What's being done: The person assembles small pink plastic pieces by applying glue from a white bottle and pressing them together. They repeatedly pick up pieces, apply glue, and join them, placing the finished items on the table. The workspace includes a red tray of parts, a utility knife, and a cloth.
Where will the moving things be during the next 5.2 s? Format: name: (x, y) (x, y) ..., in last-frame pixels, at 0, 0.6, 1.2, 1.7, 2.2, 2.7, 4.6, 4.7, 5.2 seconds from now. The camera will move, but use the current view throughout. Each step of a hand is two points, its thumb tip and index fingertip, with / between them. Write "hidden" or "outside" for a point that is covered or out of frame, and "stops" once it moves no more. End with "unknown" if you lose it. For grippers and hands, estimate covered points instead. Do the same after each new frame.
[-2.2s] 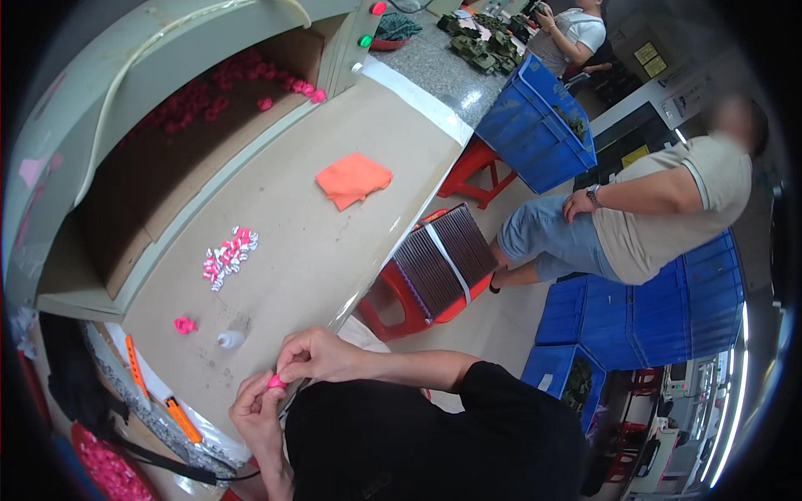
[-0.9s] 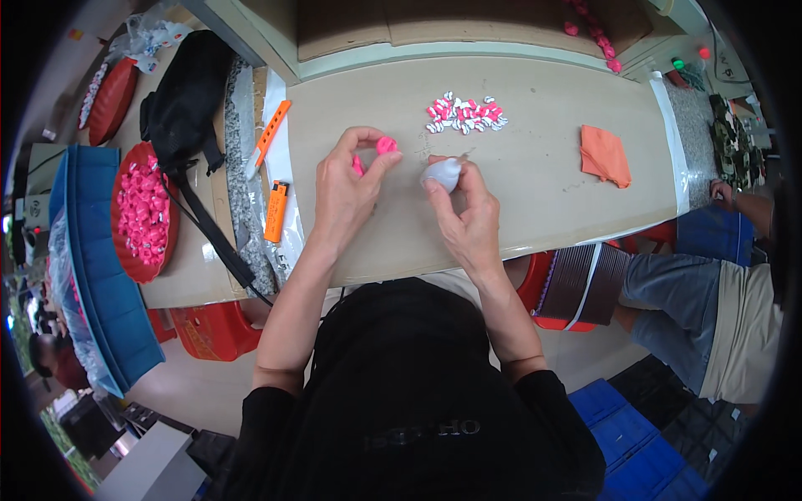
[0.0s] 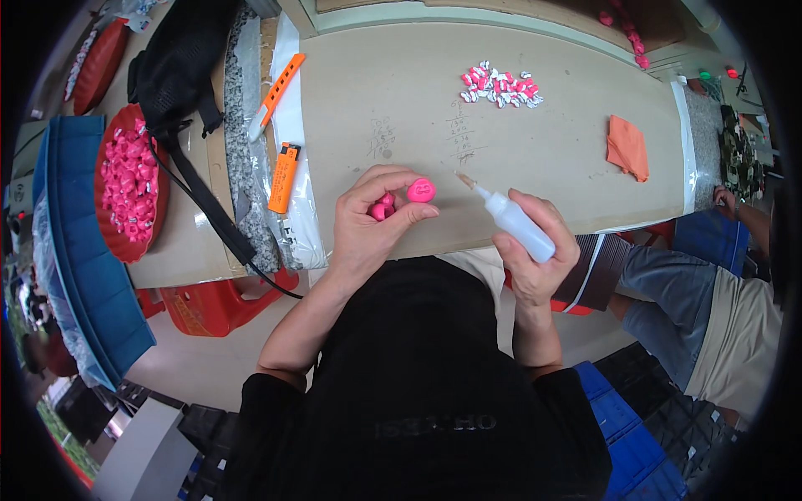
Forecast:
white glue bottle: (519, 225) (507, 232) (509, 232) (530, 217) (448, 147) stops
pink plastic toy body: (381, 207) (384, 211) (380, 212) (385, 208) (383, 221) (381, 214) (398, 221) (397, 220) (403, 223)
pink plastic toy body: (421, 190) (425, 193) (422, 190) (424, 191) (418, 204) (412, 203) (435, 208) (436, 208) (443, 210)
small pink and white striped insert: hidden hidden hidden hidden hidden hidden (481, 145) (473, 193) (456, 211)
left hand: (433, 213)/(423, 185) (438, 214)/(429, 185) (430, 203)/(427, 180) (433, 212)/(423, 188) (426, 223)/(420, 203) (415, 219)/(408, 193) (438, 228)/(429, 202) (441, 229)/(432, 202) (446, 227)/(441, 201)
right hand: (492, 229)/(514, 192) (484, 238)/(500, 204) (489, 236)/(503, 205) (508, 224)/(520, 192) (447, 165)/(457, 135) (495, 113)/(495, 107) (487, 154)/(487, 144) (482, 194)/(480, 187) (465, 216)/(461, 202)

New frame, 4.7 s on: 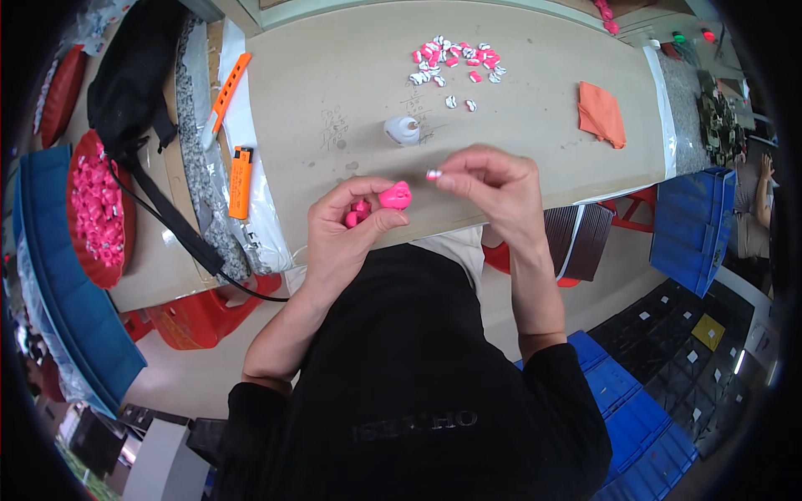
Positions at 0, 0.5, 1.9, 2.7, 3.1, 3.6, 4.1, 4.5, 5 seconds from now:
white glue bottle: (402, 130) (402, 130) (402, 130) (402, 130) (402, 130) (402, 130) (402, 130) (402, 130) (414, 147)
pink plastic toy body: (357, 213) (364, 215) (376, 229) (376, 238) (376, 238) (374, 238) (370, 221) (230, 225) (326, 234)
pink plastic toy body: (396, 195) (404, 196) (422, 210) (420, 212) (420, 213) (418, 212) (410, 209) (256, 191) (340, 194)
small pink and white striped insert: (434, 175) (417, 196) (433, 209) hidden hidden hidden (426, 208) (270, 183) (352, 199)
left hand: (404, 217)/(392, 189) (410, 214)/(403, 187) (416, 216)/(429, 192) (421, 221)/(423, 193) (419, 221)/(423, 194) (418, 221)/(421, 194) (411, 216)/(414, 192) (268, 201)/(263, 172) (326, 191)/(347, 164)
right hand: (443, 176)/(441, 169) (427, 201)/(421, 186) (437, 211)/(434, 204) (435, 212)/(430, 206) (434, 212)/(429, 205) (432, 212)/(429, 205) (451, 182)/(446, 166) (392, 158)/(413, 107) (392, 156)/(404, 130)

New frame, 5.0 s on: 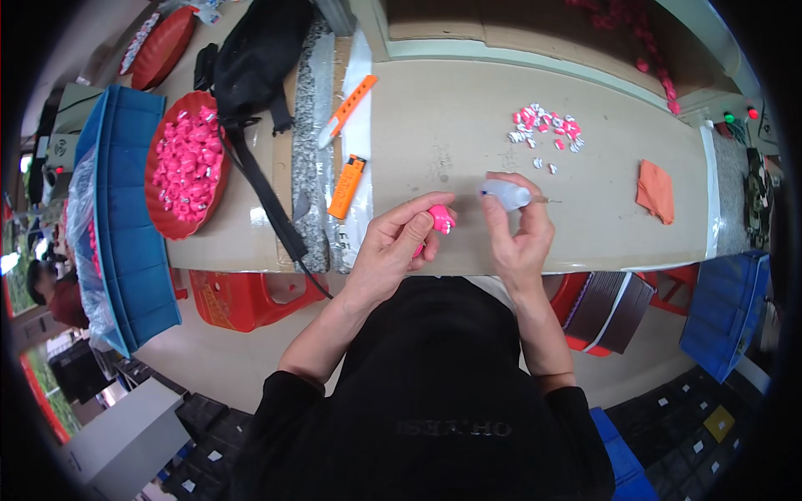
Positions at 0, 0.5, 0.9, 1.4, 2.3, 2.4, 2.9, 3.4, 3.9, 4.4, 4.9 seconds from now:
white glue bottle: (506, 194) (503, 221) (551, 210) (540, 208) (540, 208) (535, 207) (541, 212) (554, 213) (552, 214) (554, 208) (565, 204)
pink plastic toy body: (440, 219) (455, 224) (454, 233) (454, 232) hidden hidden hidden hidden hidden hidden hidden
handful of pink plastic toy bodies: hidden hidden hidden hidden hidden hidden hidden hidden hidden (477, 99) (461, 138)
left hand: (430, 213)/(449, 196) (461, 238)/(469, 203) (457, 243)/(472, 214) (454, 242)/(471, 213) (166, 147)/(159, 133) (155, 146)/(145, 134) (505, 86)/(511, 69) (606, 29)/outside outside (500, 110)/(495, 98) (473, 204)/(458, 142)
right hand: (487, 198)/(500, 179) (481, 222)/(502, 201) (530, 211)/(543, 197) (527, 209)/(536, 194) (525, 210)/(533, 197) (520, 210)/(530, 197) (528, 217)/(545, 198) (537, 217)/(554, 202) (539, 217)/(554, 203) (542, 211)/(558, 197) (549, 206)/(559, 192)

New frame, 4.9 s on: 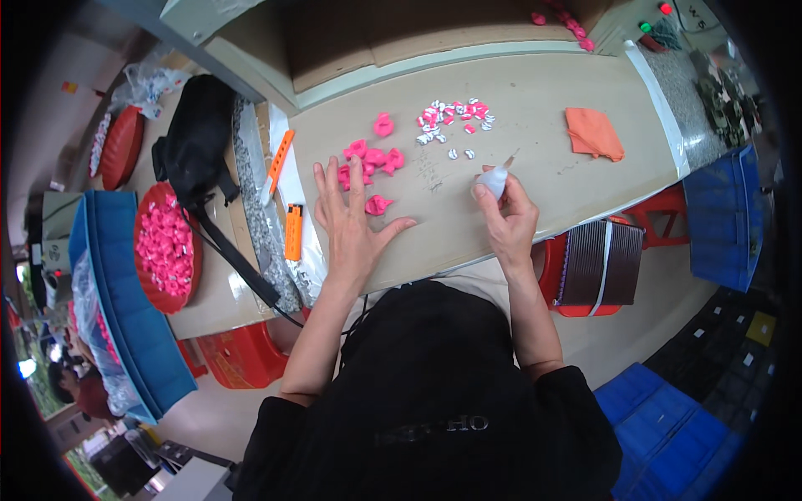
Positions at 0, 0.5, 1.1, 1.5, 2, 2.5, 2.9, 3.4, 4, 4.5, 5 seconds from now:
white glue bottle: (493, 183) (458, 207) (471, 194) (451, 209) (472, 241) (466, 238) (468, 240) (468, 236) (425, 186) (418, 187) (418, 187)
pink plastic toy body: (377, 204) (404, 212) (431, 201) (417, 217) (400, 225) (399, 224) (396, 223) (397, 224) (397, 233) (409, 236) (422, 238)
small pink and white striped insert: (470, 154) (470, 154) (470, 154) (470, 154) (470, 154) (470, 154) (470, 154) (470, 154) (470, 154) (469, 154) (429, 235)
left hand: (405, 213)/(369, 164) (416, 238)/(408, 218) (434, 209)/(427, 186) (423, 232)/(413, 201) (406, 239)/(396, 212) (406, 239)/(396, 213) (402, 237)/(396, 213) (403, 236)/(396, 212) (403, 249)/(394, 222) (414, 252)/(405, 225) (421, 250)/(416, 226)
right hand: (477, 190)/(485, 174) (445, 210)/(453, 185) (460, 201)/(461, 180) (443, 221)/(439, 193) (455, 253)/(467, 224) (451, 249)/(461, 226) (454, 249)/(463, 228) (455, 246)/(464, 224) (425, 200)/(429, 177) (477, 160)/(478, 152) (440, 241)/(435, 232)

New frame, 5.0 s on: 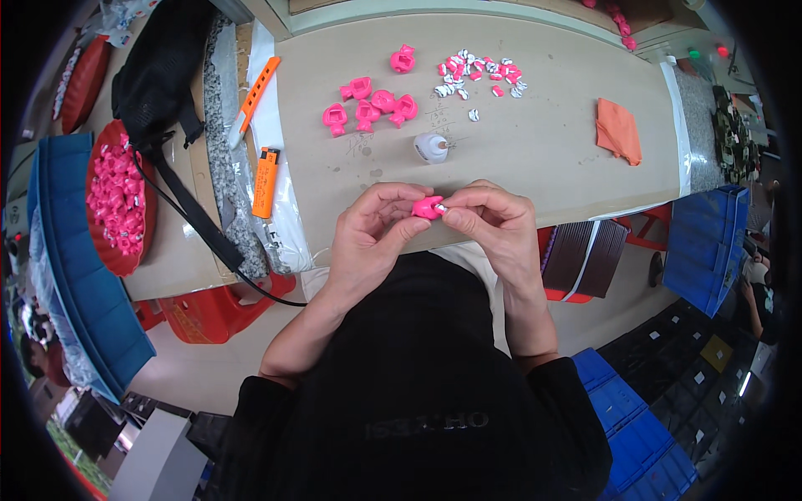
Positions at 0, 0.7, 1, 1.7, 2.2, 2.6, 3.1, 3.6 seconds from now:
pink plastic toy body: (427, 208) (435, 220) (441, 221) (438, 225) (436, 227) (436, 227) (434, 225) (425, 212)
left hand: (424, 222)/(421, 192) (426, 223)/(434, 207) (427, 222)/(441, 211) (420, 226)/(436, 213) (420, 229)/(433, 215) (421, 229)/(434, 215) (420, 227)/(432, 211) (417, 224)/(423, 186)

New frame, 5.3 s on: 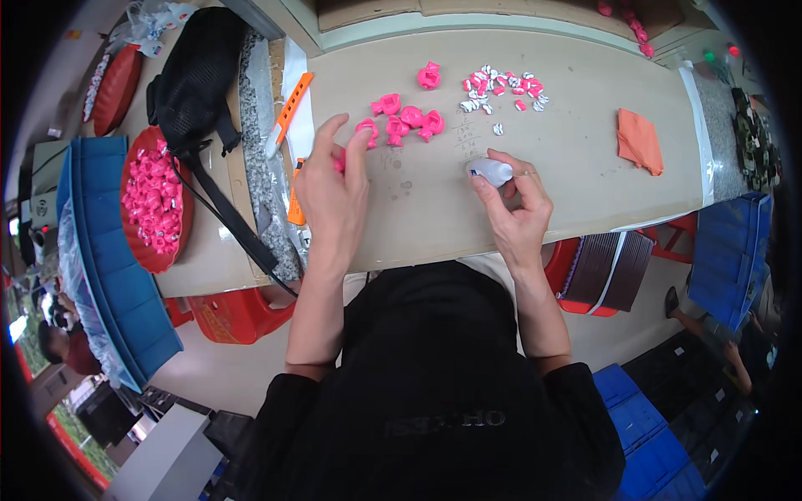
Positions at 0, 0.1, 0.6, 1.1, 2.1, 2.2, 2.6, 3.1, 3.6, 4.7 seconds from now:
white glue bottle: (490, 172) (488, 174) (478, 197) (479, 197) (503, 239) (503, 239) (506, 239) (518, 232) (459, 160) (454, 162)
pink plastic toy body: (338, 162) (350, 155) (397, 218) (407, 217) (399, 215) (397, 214) (394, 213) (398, 218) (398, 226) (418, 230)
pink plastic toy body: (367, 132) (369, 131) (426, 207) (434, 210) (426, 207) (425, 207) (420, 204) (427, 207) (424, 218) (452, 219)
small pink and white striped insert: (497, 129) (497, 129) (497, 129) (497, 129) (497, 129) (497, 129) (497, 129) (497, 129) (497, 129) (468, 218)
left hand: (367, 136)/(347, 133) (371, 136)/(348, 130) (439, 221)/(421, 195) (447, 221)/(439, 196) (447, 221)/(425, 199) (445, 219)/(423, 197) (438, 214)/(416, 194) (444, 227)/(424, 203) (447, 237)/(426, 213) (461, 240)/(455, 204)
right hand: (478, 180)/(491, 159) (477, 180)/(491, 159) (458, 208)/(469, 174) (458, 208)/(478, 174) (476, 247)/(496, 218) (476, 248)/(496, 219) (481, 245)/(500, 219) (491, 240)/(508, 211) (453, 177)/(461, 147) (475, 224)/(471, 214)

